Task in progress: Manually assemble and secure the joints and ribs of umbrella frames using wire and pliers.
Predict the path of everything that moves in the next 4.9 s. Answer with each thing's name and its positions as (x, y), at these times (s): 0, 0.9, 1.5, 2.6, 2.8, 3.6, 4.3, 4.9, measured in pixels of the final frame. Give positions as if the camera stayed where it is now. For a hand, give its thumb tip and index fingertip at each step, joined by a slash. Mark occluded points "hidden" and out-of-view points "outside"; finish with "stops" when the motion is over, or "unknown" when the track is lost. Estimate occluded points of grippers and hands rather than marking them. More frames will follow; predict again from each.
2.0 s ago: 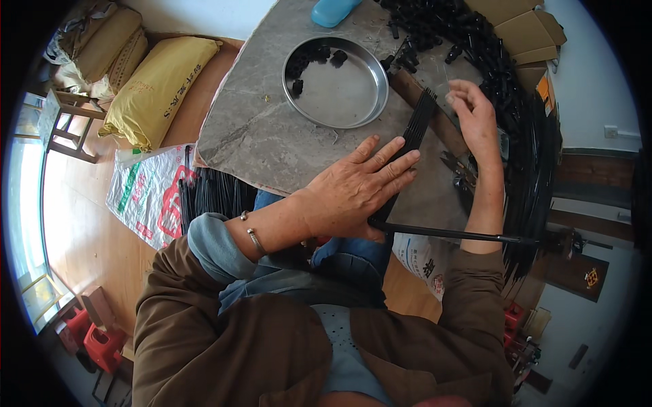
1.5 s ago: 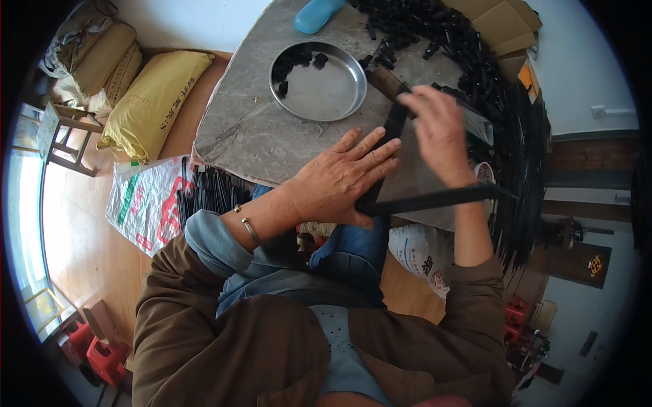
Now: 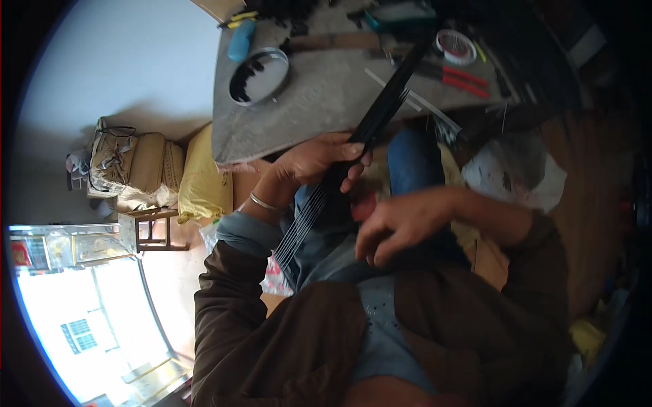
bundle of black umbrella ribs: (351, 153) (349, 159) (371, 154) (373, 180) (356, 221) (375, 209) (376, 205) (377, 202)
left hand: (363, 148)/(369, 162) (341, 140)/(353, 140) (379, 151)/(386, 157) (359, 149)/(403, 167) (374, 157)/(400, 169) (371, 159)/(391, 154) (377, 159)/(387, 142) (375, 158)/(390, 141)
right hand: (380, 265)/(363, 258) (372, 241)/(364, 235) (432, 132)/(430, 131) (419, 108)/(364, 91) (493, 198)/(422, 185) (411, 136)/(408, 131) (428, 135)/(415, 133) (427, 136)/(413, 135)

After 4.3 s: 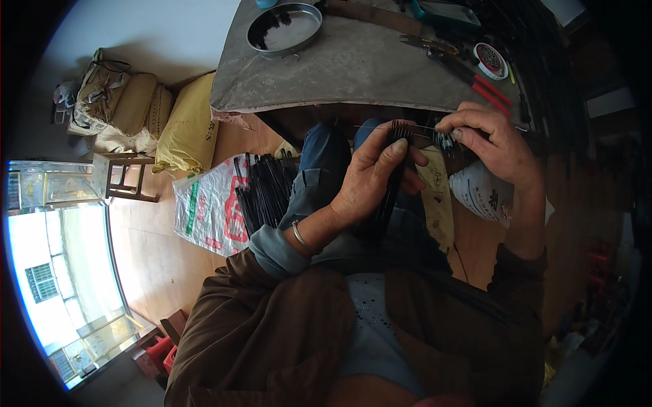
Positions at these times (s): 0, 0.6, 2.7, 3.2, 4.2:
bundle of black umbrella ribs: (387, 188) (388, 186) (402, 158) (403, 152) (396, 163)
left hand: (402, 141)/(413, 127) (400, 140)/(416, 128) (412, 0)/(411, 8) outside outside
right hand: (457, 133)/(444, 128) (455, 134)/(441, 129) (396, 143)/(383, 138) (399, 138)/(387, 134) (394, 142)/(378, 139)

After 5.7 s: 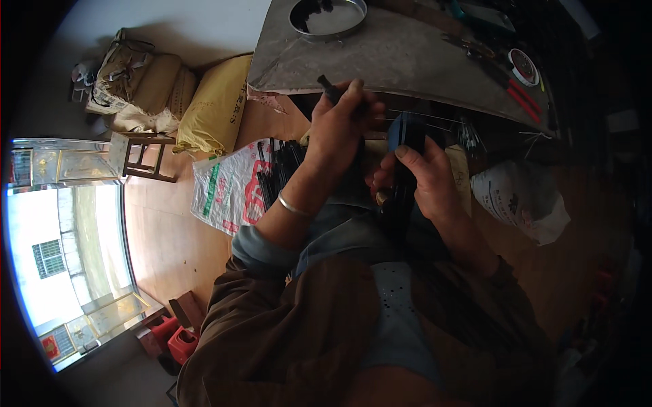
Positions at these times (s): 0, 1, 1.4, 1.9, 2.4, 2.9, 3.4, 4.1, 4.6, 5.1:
black plastic umbrella top cap: (331, 92) (370, 88) (362, 88) (365, 94) (364, 90) (360, 85) stops
left hand: (356, 86)/(362, 83) (397, 104)/(400, 96) (392, 104)/(394, 92) (389, 96)/(395, 93) (389, 93)/(398, 87) (385, 89)/(393, 81) stops

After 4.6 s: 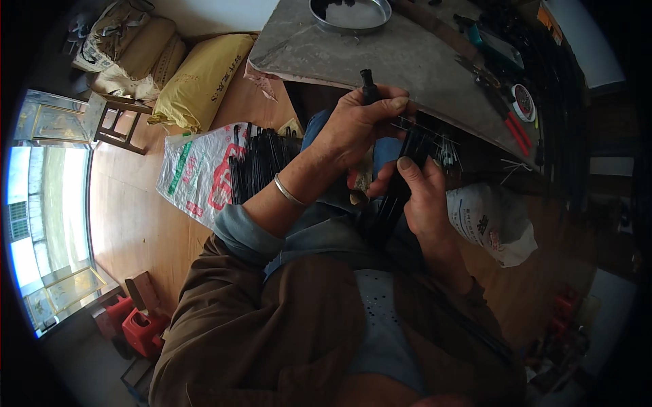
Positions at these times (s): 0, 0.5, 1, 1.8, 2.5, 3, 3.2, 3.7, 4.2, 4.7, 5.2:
black plastic umbrella top cap: (370, 88) (369, 86) (372, 86) (372, 82) (382, 86) (371, 115) (367, 114) (366, 117) (367, 117) (369, 120) (410, 96)
left hand: (397, 100)/(403, 95) (395, 99)/(404, 94) (400, 103)/(407, 96) (399, 95)/(408, 97) (411, 100)/(404, 112) (404, 137)/(398, 125) (399, 133)/(397, 123) (400, 135)/(402, 122) (399, 132)/(403, 124) (397, 123)/(401, 127) (421, 82)/(426, 106)
right hand: (405, 157)/(396, 152) (405, 157)/(397, 154) (404, 155)/(396, 154) (400, 156)/(393, 151) (399, 157)/(393, 153) (401, 156)/(394, 149) (396, 160)/(392, 156) (392, 161)/(384, 165) (392, 160)/(378, 164) (397, 149)/(400, 128) (396, 146)/(396, 131)

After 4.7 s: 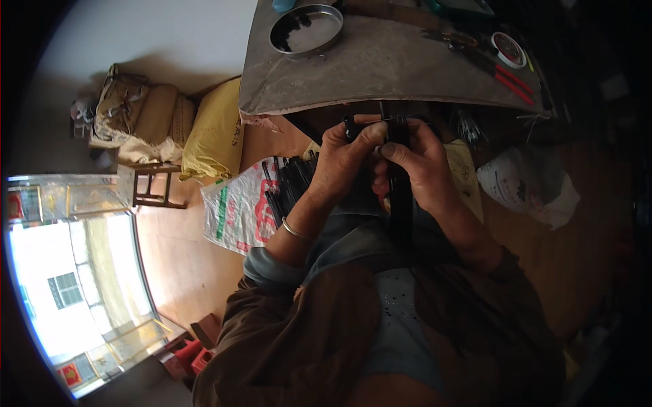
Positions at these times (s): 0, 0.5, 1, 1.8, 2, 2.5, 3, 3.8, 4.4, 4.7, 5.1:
black plastic umbrella top cap: (350, 128) (380, 92) (383, 89) (381, 92) (378, 93) (378, 93) (378, 95) (383, 94) (382, 96) (384, 96) (397, 97)
left hand: (376, 122)/(384, 124) (383, 75)/(401, 95) (383, 82)/(396, 82) (374, 93)/(391, 71) (370, 94)/(391, 71) (369, 96)/(392, 76) (368, 95)/(389, 81) (388, 129)/(388, 111) (390, 131)/(387, 114) (390, 135)/(391, 117) (400, 137)/(406, 120)
right hand: (385, 146)/(386, 125) (383, 144)/(382, 129) (386, 141)/(382, 134) (388, 141)/(387, 137) (387, 141)/(386, 137) (386, 141)/(383, 139) (388, 144)/(385, 140) (388, 139)/(386, 134) (386, 149)/(391, 145) (392, 151)/(388, 149) (405, 151)/(386, 150)

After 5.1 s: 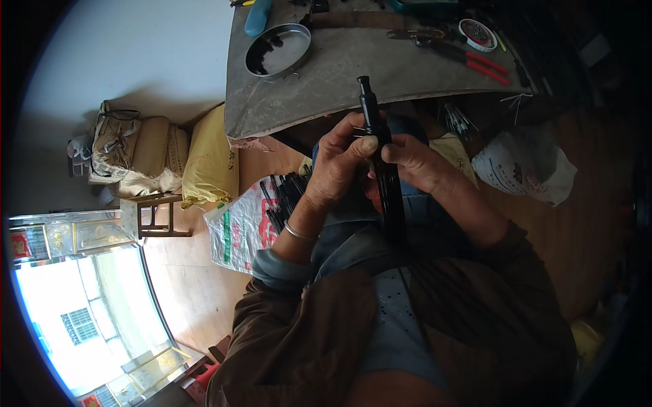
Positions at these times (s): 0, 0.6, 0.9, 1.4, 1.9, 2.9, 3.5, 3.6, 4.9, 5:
bundle of black umbrella ribs: (390, 193) (402, 188) (364, 159) (355, 155) (354, 162) (352, 161) (348, 161) (348, 162) (366, 160) (367, 159)
black plastic umbrella top cap: (369, 103) (391, 88) (376, 75) (353, 79) (350, 88) (347, 89) (338, 90) (340, 89) (366, 83) (370, 83)
left hand: (376, 141)/(381, 124) (413, 286)/(438, 207) (363, 102)/(354, 89) (361, 109)/(358, 98) (357, 123)/(352, 107) (350, 125)/(345, 107) (352, 117)/(351, 112) (352, 118)/(352, 112) (353, 105)/(376, 105) (353, 106)/(378, 107)
right hand: (384, 154)/(367, 155) (389, 122)/(384, 120) (371, 112)/(369, 108) (364, 120)/(370, 110) (363, 132)/(366, 139) (357, 138)/(370, 141) (352, 135)/(365, 143) (352, 135)/(365, 144) (367, 137)/(367, 110) (367, 139)/(367, 111)

